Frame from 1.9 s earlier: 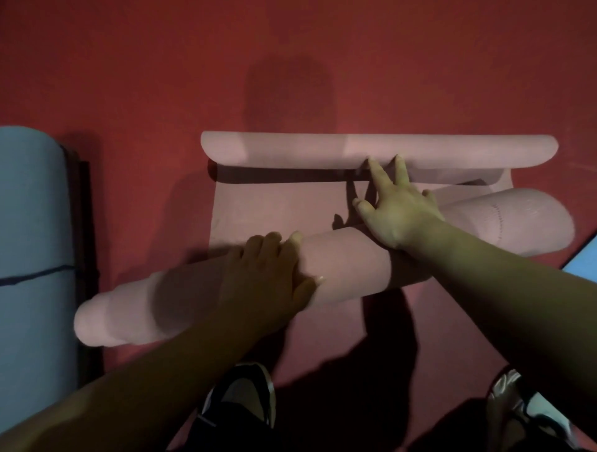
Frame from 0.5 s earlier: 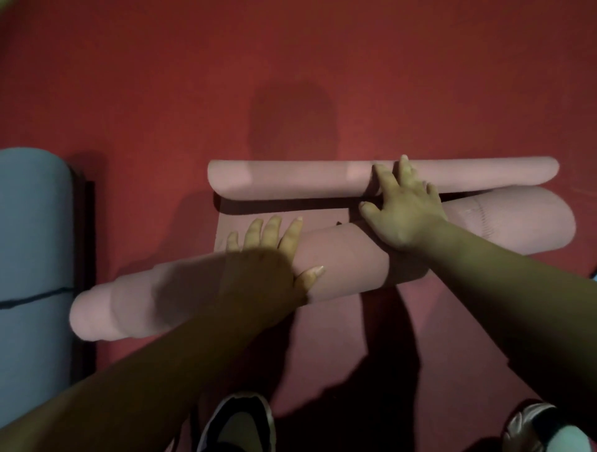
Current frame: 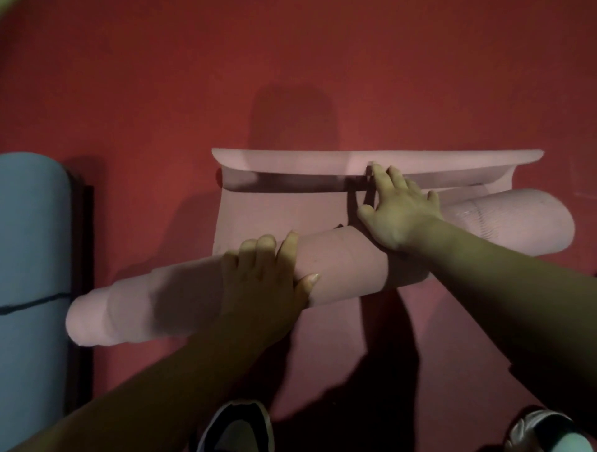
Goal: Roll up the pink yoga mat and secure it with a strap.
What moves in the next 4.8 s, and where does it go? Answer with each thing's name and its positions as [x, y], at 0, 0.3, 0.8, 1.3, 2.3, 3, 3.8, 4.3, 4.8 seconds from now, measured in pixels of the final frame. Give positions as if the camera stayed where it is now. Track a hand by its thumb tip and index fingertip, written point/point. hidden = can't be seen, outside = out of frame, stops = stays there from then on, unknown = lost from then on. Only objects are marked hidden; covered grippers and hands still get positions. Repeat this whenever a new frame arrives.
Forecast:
pink yoga mat: [334, 264] [333, 257] [329, 249] [327, 237] [323, 225] [321, 216] [321, 204] [324, 204] [327, 201]
left hand: [306, 275]/[282, 234] [311, 267]/[283, 226] [313, 270]/[292, 226] [310, 236]/[286, 201] [311, 225]/[285, 187] [312, 223]/[294, 174] [311, 213]/[286, 160] [312, 230]/[284, 165] [316, 223]/[286, 152]
right hand: [362, 204]/[376, 161] [362, 195]/[373, 156] [360, 189]/[375, 151] [359, 183]/[371, 146] [359, 176]/[377, 133] [364, 162]/[382, 125] [384, 175]/[412, 130] [397, 190]/[425, 144] [358, 153]/[366, 127]

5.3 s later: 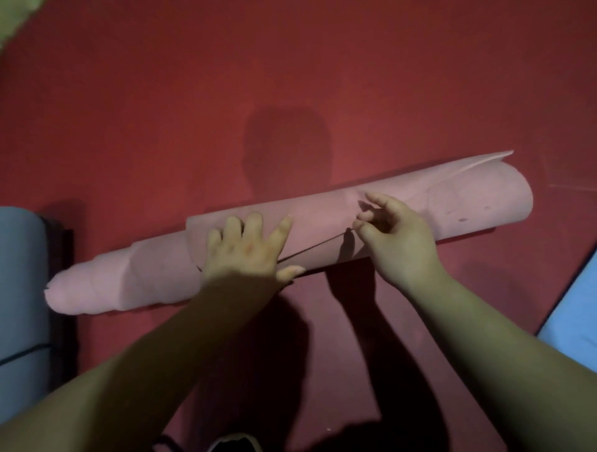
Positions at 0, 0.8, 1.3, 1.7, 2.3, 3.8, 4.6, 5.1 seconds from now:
pink yoga mat: [303, 235] [368, 257] [408, 239] [580, 189] hidden hidden hidden hidden
left hand: [299, 261]/[279, 218] [393, 266]/[393, 197] [434, 267]/[425, 158] outside unknown
right hand: [355, 224]/[362, 197] [481, 214]/[553, 221] [523, 177]/[587, 193] unknown

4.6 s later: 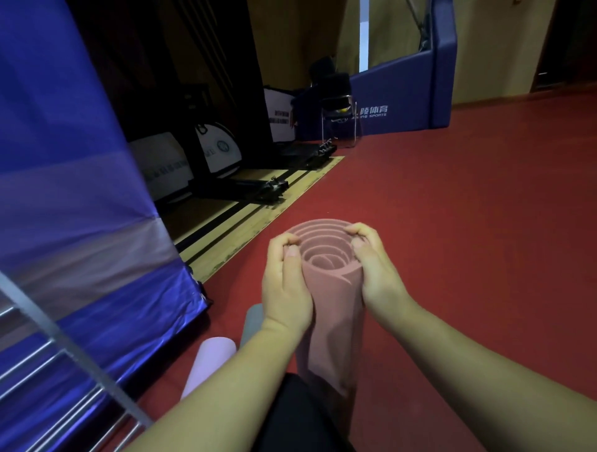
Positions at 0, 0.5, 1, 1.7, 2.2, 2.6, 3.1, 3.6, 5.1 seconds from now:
pink yoga mat: [331, 331] [339, 331] [420, 314] [379, 366] [367, 367] [364, 371] [401, 349] [474, 300] [452, 306]
black elastic strap loop: hidden hidden hidden hidden hidden hidden [313, 327] [428, 198] [438, 215]
left hand: [292, 245]/[304, 238] [305, 254]/[308, 237] [363, 212]/[364, 197] [272, 352]/[280, 351] [307, 447]/[300, 429] unknown
right hand: [354, 237]/[341, 230] [353, 253]/[340, 246] [394, 247]/[395, 175] [324, 349]/[306, 319] [316, 403]/[294, 371] [317, 400]/[297, 368] [351, 332]/[336, 284] [481, 269]/[509, 159] [450, 217]/[458, 198]

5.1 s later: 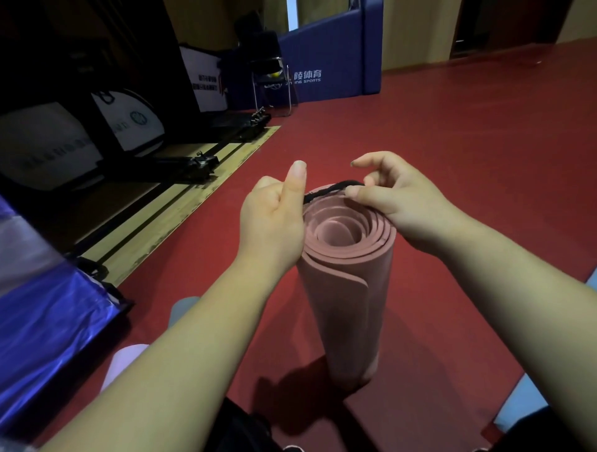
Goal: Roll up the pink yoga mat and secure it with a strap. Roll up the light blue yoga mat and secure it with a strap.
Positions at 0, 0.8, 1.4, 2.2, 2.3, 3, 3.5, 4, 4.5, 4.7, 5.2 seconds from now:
pink yoga mat: [347, 294] [357, 281] [362, 270] [363, 262] [362, 260] [356, 261] [362, 259] [356, 253] [287, 273] [284, 281] [287, 291]
black elastic strap loop: [328, 189] [350, 194] [369, 208] [370, 248] [366, 250] [361, 272] [362, 285] [357, 273] [288, 269] [293, 258] [298, 264]
left hand: [295, 162]/[298, 221] [358, 264]/[316, 207] [347, 237]/[310, 240] [354, 284]/[350, 261] [354, 286]/[350, 265] [336, 305]/[335, 277] [347, 299]/[335, 278] [357, 280]/[327, 228] [272, 262]/[268, 245] [281, 292]/[275, 281] [290, 328]/[287, 300]
right hand: [346, 190]/[352, 167] [388, 149]/[389, 165] [420, 163]/[415, 204] [401, 255]/[395, 230] [393, 262]/[387, 235] [395, 302]/[386, 267] [390, 309]/[395, 273] [371, 290]/[383, 249] [296, 304]/[307, 264] [290, 319]/[302, 280] [315, 335]/[313, 307]

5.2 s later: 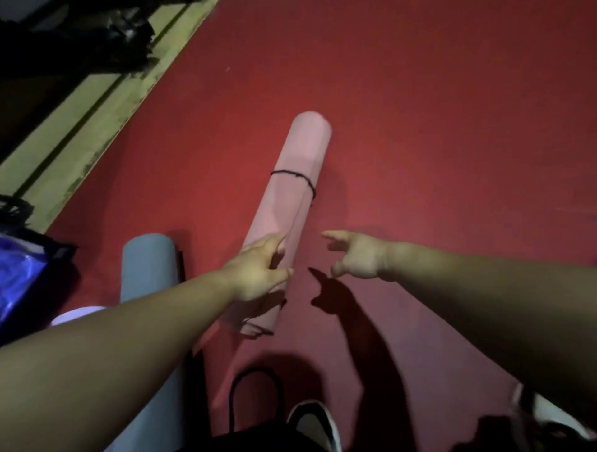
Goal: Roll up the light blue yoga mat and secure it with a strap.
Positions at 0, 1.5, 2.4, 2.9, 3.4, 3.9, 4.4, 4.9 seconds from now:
left hand: [293, 272]/[283, 231] outside outside outside outside outside outside outside
right hand: [331, 278]/[323, 236] outside outside outside outside outside outside outside

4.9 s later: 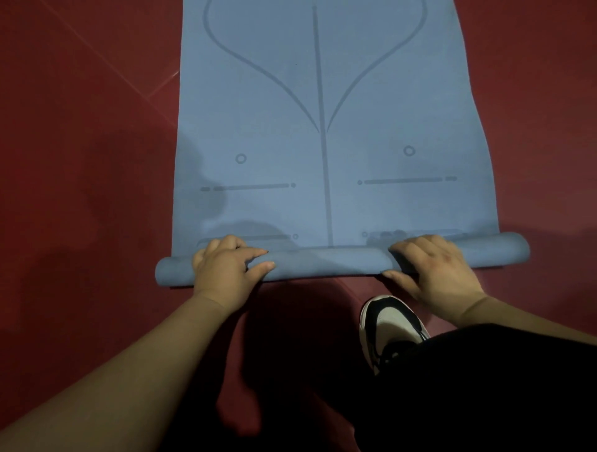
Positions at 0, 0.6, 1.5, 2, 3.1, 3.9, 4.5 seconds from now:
light blue yoga mat: [326, 157] [327, 149] [327, 138] [326, 135] [325, 121] [323, 113] [321, 105]
left hand: [274, 260]/[263, 249] [275, 252]/[268, 239] [274, 234]/[268, 218] [275, 234]/[273, 215] [278, 221]/[276, 196] [277, 205]/[276, 183] [273, 201]/[273, 177]
right hand: [387, 270]/[398, 251] [389, 248]/[395, 228] [383, 237]/[385, 215] [384, 234]/[381, 209] [376, 220]/[371, 192] [375, 208]/[374, 187] [372, 208]/[370, 179]

